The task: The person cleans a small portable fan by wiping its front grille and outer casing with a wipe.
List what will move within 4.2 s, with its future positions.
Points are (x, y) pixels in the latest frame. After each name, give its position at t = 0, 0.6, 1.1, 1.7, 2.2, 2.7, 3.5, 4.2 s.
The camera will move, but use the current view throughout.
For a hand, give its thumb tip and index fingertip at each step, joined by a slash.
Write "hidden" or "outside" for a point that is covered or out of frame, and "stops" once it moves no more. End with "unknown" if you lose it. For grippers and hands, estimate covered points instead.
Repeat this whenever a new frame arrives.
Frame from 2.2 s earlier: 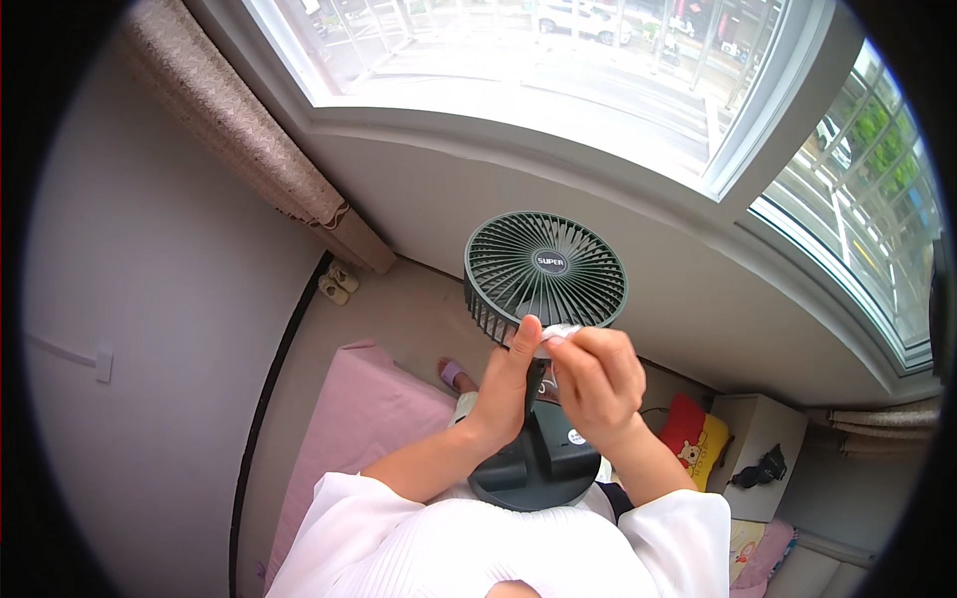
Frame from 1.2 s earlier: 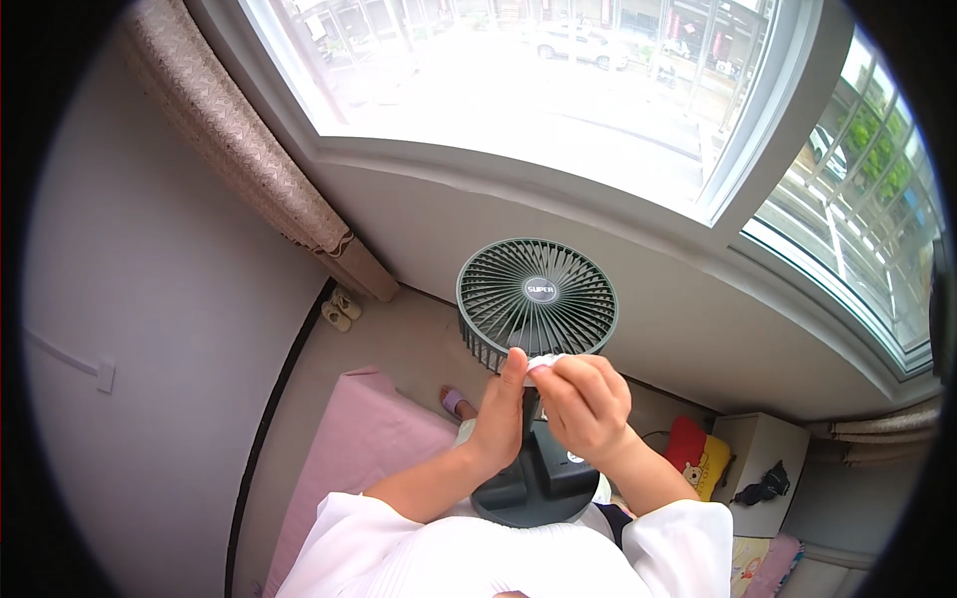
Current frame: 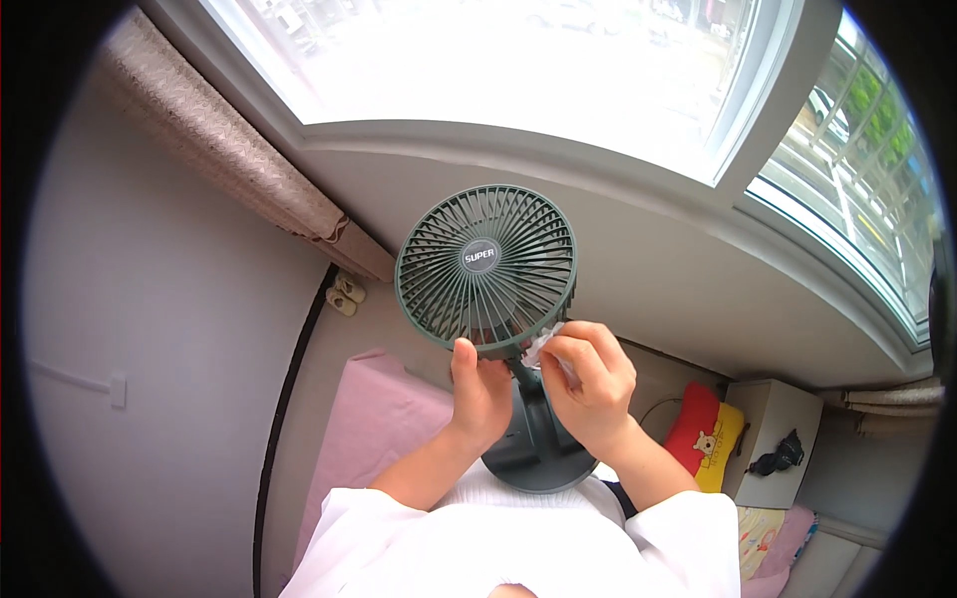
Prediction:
white wipe: (541, 347) (553, 350) (560, 351) (554, 389) (558, 384) (557, 355) (519, 353) (532, 354)
left hand: (448, 340)/(500, 308) (472, 355)/(511, 317) (480, 378)/(507, 330) (494, 393)/(503, 333) (481, 396)/(506, 333) (444, 345)/(504, 313) (432, 335)/(490, 298) (440, 356)/(493, 309)
right hand: (547, 350)/(550, 345) (555, 354)/(567, 346) (559, 354)/(563, 354) (552, 371)/(560, 367) (560, 371)/(563, 373) (559, 365)/(567, 361) (538, 366)/(536, 350) (540, 357)/(548, 353)

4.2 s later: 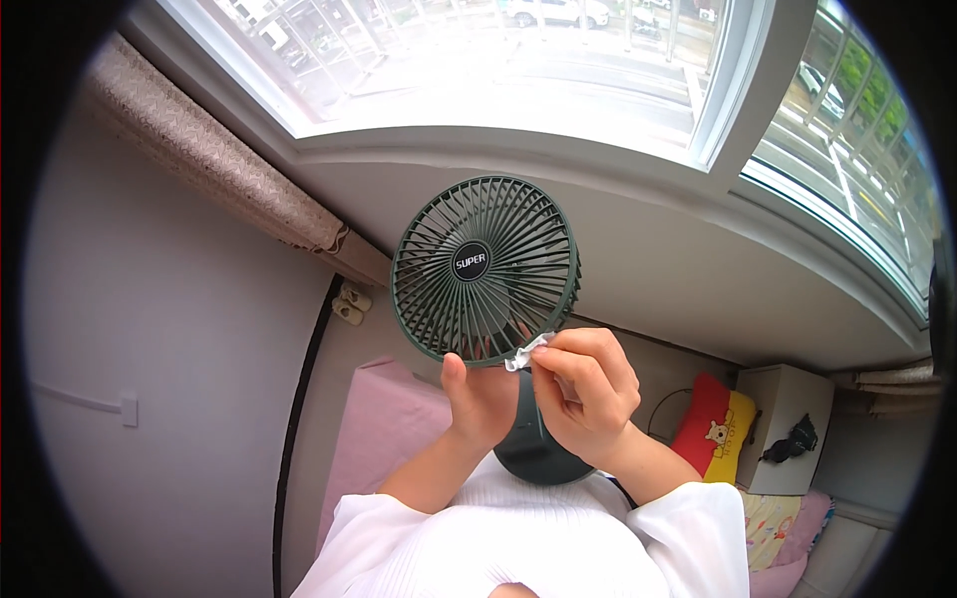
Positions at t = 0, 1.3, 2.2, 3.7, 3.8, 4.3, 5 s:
dark green portable fan: (495, 305) (487, 294) (498, 307) (527, 329) (518, 331) (529, 337) (544, 339)
white wipe: (528, 353) (536, 354) (528, 358) (533, 334) (540, 339) (554, 337) (552, 325)
left hand: (438, 358)/(490, 309) (435, 363)/(484, 302) (422, 359)/(472, 299) (433, 322)/(506, 309) (433, 318)/(500, 310) (451, 318)/(518, 316) (472, 318)/(532, 315)

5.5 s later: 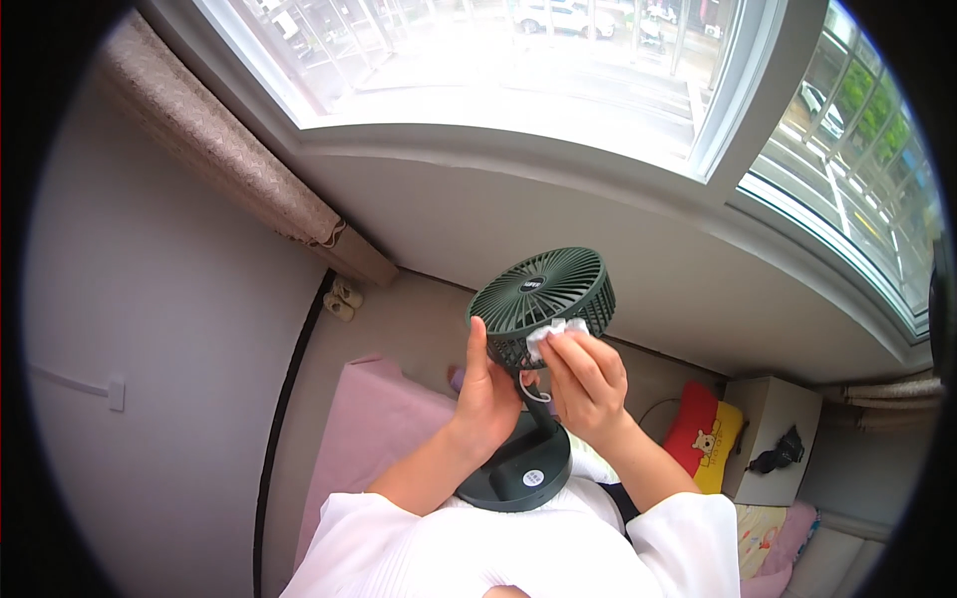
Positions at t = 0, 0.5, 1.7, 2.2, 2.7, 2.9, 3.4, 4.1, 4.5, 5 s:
white wipe: (552, 333) (543, 364) (537, 344) (558, 348) (539, 323) (545, 336) (544, 336) (578, 316) (572, 319) (574, 311)
left hand: (468, 318)/(523, 320) (465, 326)/(522, 317) (450, 323)/(516, 323) (440, 313)/(504, 311) (440, 322)/(505, 312) (439, 323)/(503, 314) (441, 322)/(507, 312) (445, 320)/(512, 313) stops
right hand: (548, 367)/(546, 343) (537, 383)/(531, 371) (539, 370)/(529, 352) (560, 382)/(556, 358) (543, 361)/(538, 331) (544, 367)/(538, 341) (552, 370)/(537, 341) (574, 357)/(573, 324) (568, 357)/(571, 319) (575, 347)/(572, 306)

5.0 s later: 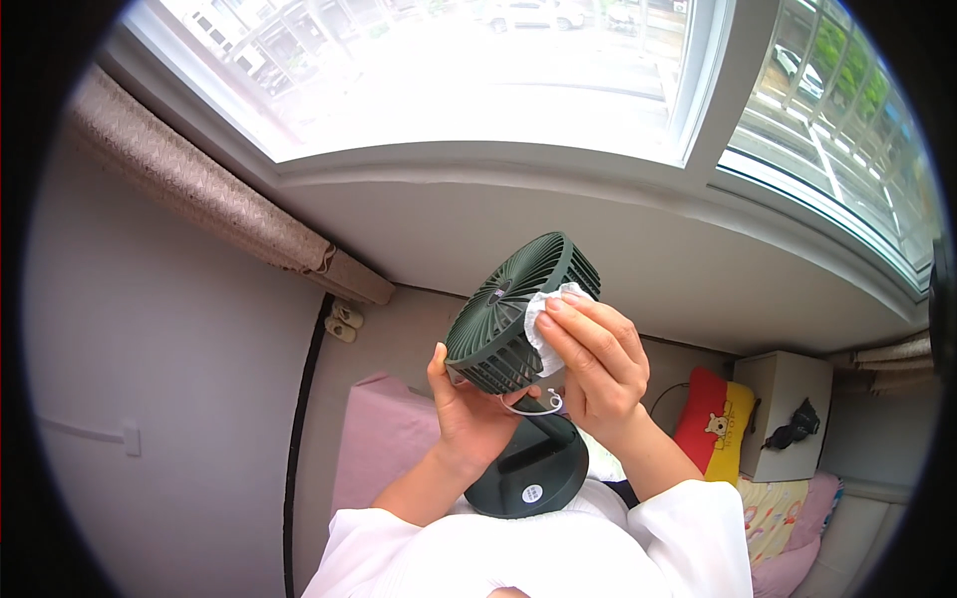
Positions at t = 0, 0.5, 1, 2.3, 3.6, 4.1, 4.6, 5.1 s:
dark green portable fan: (523, 344) (516, 339) (528, 338) (513, 306) (536, 335) (538, 333) (545, 340) (534, 334)
white wipe: (549, 321) (614, 317) (578, 300) (599, 285) (630, 318) (628, 299) (634, 306) (595, 335)
left hand: (430, 342)/(494, 323) (425, 338)/(493, 324) (432, 332)/(500, 315) (428, 326)/(480, 295) (444, 353)/(499, 319) (444, 345)/(501, 317) (456, 345)/(518, 319) (448, 337)/(510, 318)
right hand: (555, 357)/(545, 317) (634, 327)/(617, 301) (577, 309)/(583, 292) (602, 278)/(606, 270) (631, 308)/(635, 301) (623, 300)/(633, 292) (633, 299)/(638, 292) (591, 367)/(586, 344)

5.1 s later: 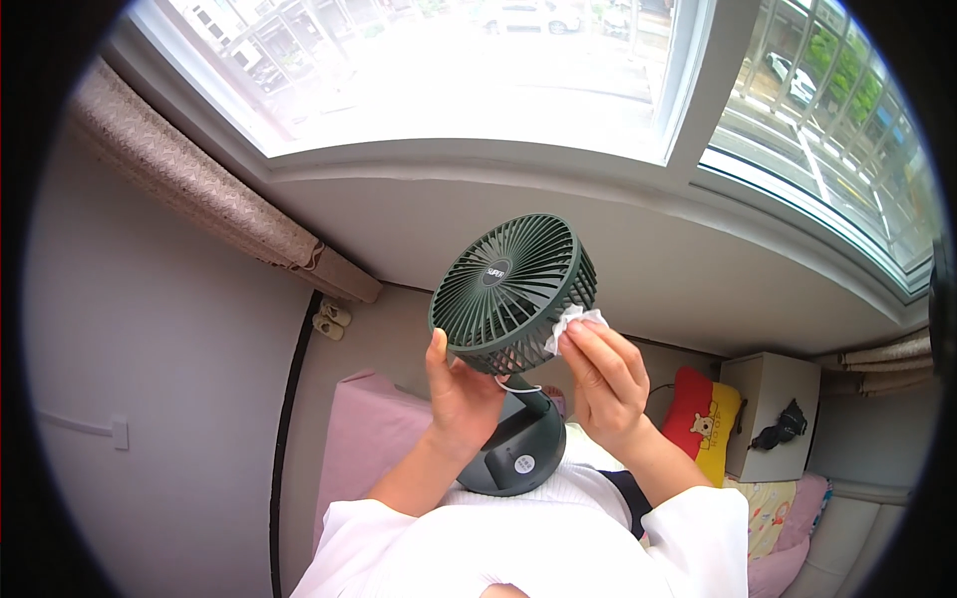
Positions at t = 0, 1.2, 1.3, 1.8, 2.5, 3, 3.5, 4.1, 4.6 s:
dark green portable fan: (513, 326) (517, 331) (514, 330) (511, 332) (510, 336) (517, 338) (532, 339) (517, 336) (513, 338)
white wipe: (571, 326) (514, 330) (523, 337) (538, 353) (525, 363) (520, 357) (529, 345) (527, 359) (521, 358)
left hand: (428, 328)/(489, 311) (436, 323)/(494, 319) (435, 320)/(492, 317) (443, 321)/(493, 318) (445, 319)/(505, 312) (456, 325)/(505, 315) (469, 325)/(516, 322) (463, 325)/(509, 319) (453, 326)/(503, 317)
right hand: (568, 358)/(562, 334) (519, 368)/(511, 352) (525, 370)/(516, 353) (540, 374)/(529, 360) (528, 379)/(522, 374) (526, 374)/(521, 366) (531, 367)/(527, 357) (534, 378)/(527, 369) (530, 380)/(519, 368)

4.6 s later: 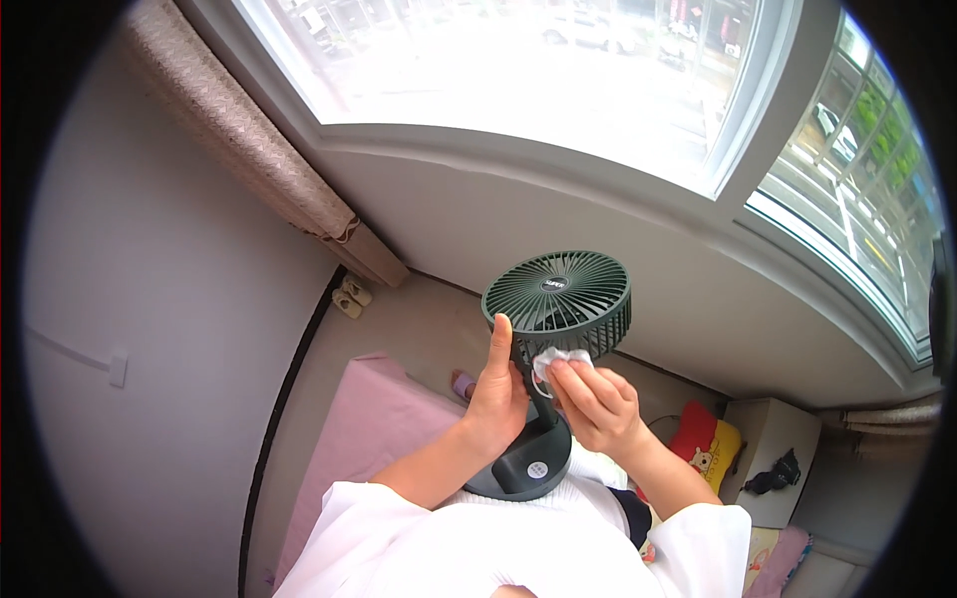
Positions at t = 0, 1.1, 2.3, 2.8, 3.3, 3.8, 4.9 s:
dark green portable fan: (550, 341) (518, 327) (523, 336) (509, 335) (493, 349) (480, 359) (514, 367)
white wipe: (558, 360) (614, 378) (632, 404) (633, 399) (666, 359) (596, 360) (614, 408)
left hand: (496, 319)/(542, 319) (445, 308)/(501, 315) (456, 426)/(479, 339) (493, 411)/(508, 357) (486, 421)/(514, 345) (463, 420)/(509, 348) (478, 425)/(525, 369)
right hand: (562, 384)/(555, 370) (629, 383)/(613, 370) (582, 407)/(611, 316) (570, 416)/(613, 313) (685, 331)/(670, 290) (583, 388)/(594, 352) (613, 414)/(610, 415)

